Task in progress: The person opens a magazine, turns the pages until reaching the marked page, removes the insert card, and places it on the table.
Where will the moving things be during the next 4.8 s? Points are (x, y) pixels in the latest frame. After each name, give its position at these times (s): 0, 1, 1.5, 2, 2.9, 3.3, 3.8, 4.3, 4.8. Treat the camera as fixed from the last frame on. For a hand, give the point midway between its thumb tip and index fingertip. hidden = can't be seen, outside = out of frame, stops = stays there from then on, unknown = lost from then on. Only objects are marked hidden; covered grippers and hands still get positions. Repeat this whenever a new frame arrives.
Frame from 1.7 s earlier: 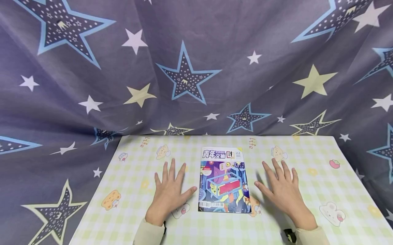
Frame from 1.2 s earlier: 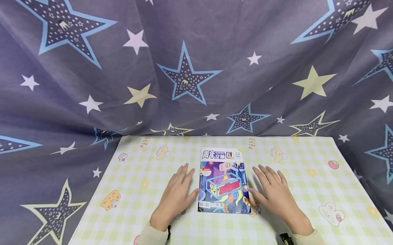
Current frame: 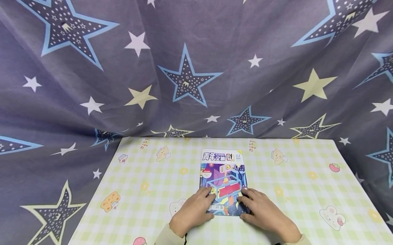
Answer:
colorful magazine: (224, 181) (222, 180) (213, 180) (199, 180) stops
left hand: (210, 203) (215, 185) (185, 184) (147, 192) (188, 184) (205, 188) (170, 189) (149, 195) (158, 188)
right hand: (233, 205) (218, 180) (224, 191) (230, 203) (225, 184) (217, 186) (227, 197) (229, 204) (235, 190)

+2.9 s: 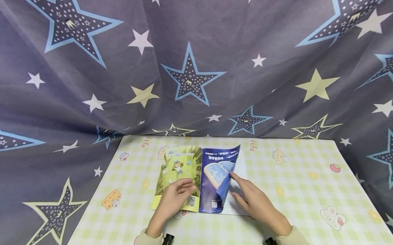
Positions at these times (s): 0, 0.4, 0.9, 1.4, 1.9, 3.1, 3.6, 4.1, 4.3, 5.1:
left hand: (190, 183) (207, 187) (171, 188) (150, 193) (159, 186) (160, 187) (145, 193) (152, 189) (166, 185) (204, 185)
right hand: (226, 183) (218, 185) (229, 196) (231, 203) (237, 190) (230, 203) (231, 203) (235, 191) (233, 184) (215, 187)

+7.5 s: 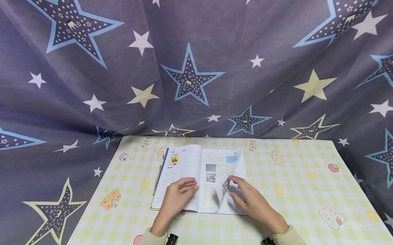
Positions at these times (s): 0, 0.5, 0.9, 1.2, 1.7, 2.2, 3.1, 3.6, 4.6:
left hand: (192, 182) (204, 185) (199, 186) (177, 187) (153, 192) (150, 192) (165, 183) (187, 180) (173, 185)
right hand: (224, 185) (216, 187) (216, 188) (223, 195) (227, 203) (228, 202) (231, 185) (222, 190) (220, 199)

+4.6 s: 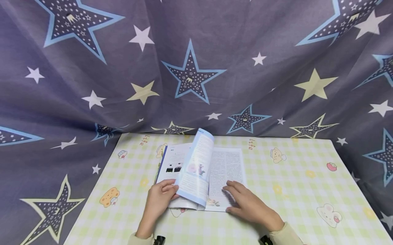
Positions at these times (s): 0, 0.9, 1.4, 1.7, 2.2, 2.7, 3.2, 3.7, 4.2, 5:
left hand: (173, 183) (146, 189) (148, 186) (157, 183) (183, 178) (201, 182) (188, 182) (155, 187) (148, 189) (153, 185)
right hand: (220, 197) (224, 201) (233, 186) (231, 183) (223, 183) (216, 192) (217, 190) (220, 201) (223, 199) (233, 181)

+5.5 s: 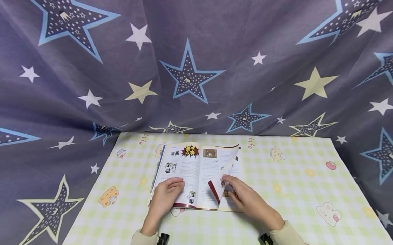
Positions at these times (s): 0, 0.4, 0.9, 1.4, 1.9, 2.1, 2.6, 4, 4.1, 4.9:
left hand: (179, 180) (195, 182) (182, 183) (150, 187) (149, 185) (153, 184) (170, 183) (188, 183) (181, 183) (150, 185)
right hand: (221, 184) (212, 185) (213, 190) (216, 201) (223, 197) (228, 195) (230, 181) (212, 188) (213, 191) (218, 200)

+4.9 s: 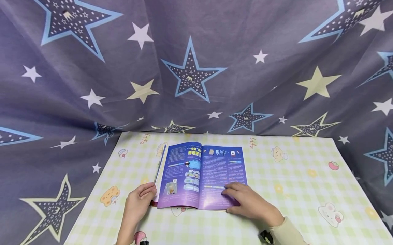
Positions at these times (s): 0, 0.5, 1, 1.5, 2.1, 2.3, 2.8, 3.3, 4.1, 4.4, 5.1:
left hand: (151, 185) (156, 183) (174, 180) (196, 181) (190, 183) (176, 183) (152, 187) (149, 185) (163, 181) (178, 177) (196, 182)
right hand: (219, 200) (232, 185) (228, 178) (216, 180) (215, 184) (215, 190) (216, 199) (221, 196) (226, 181) (219, 179) (213, 181)

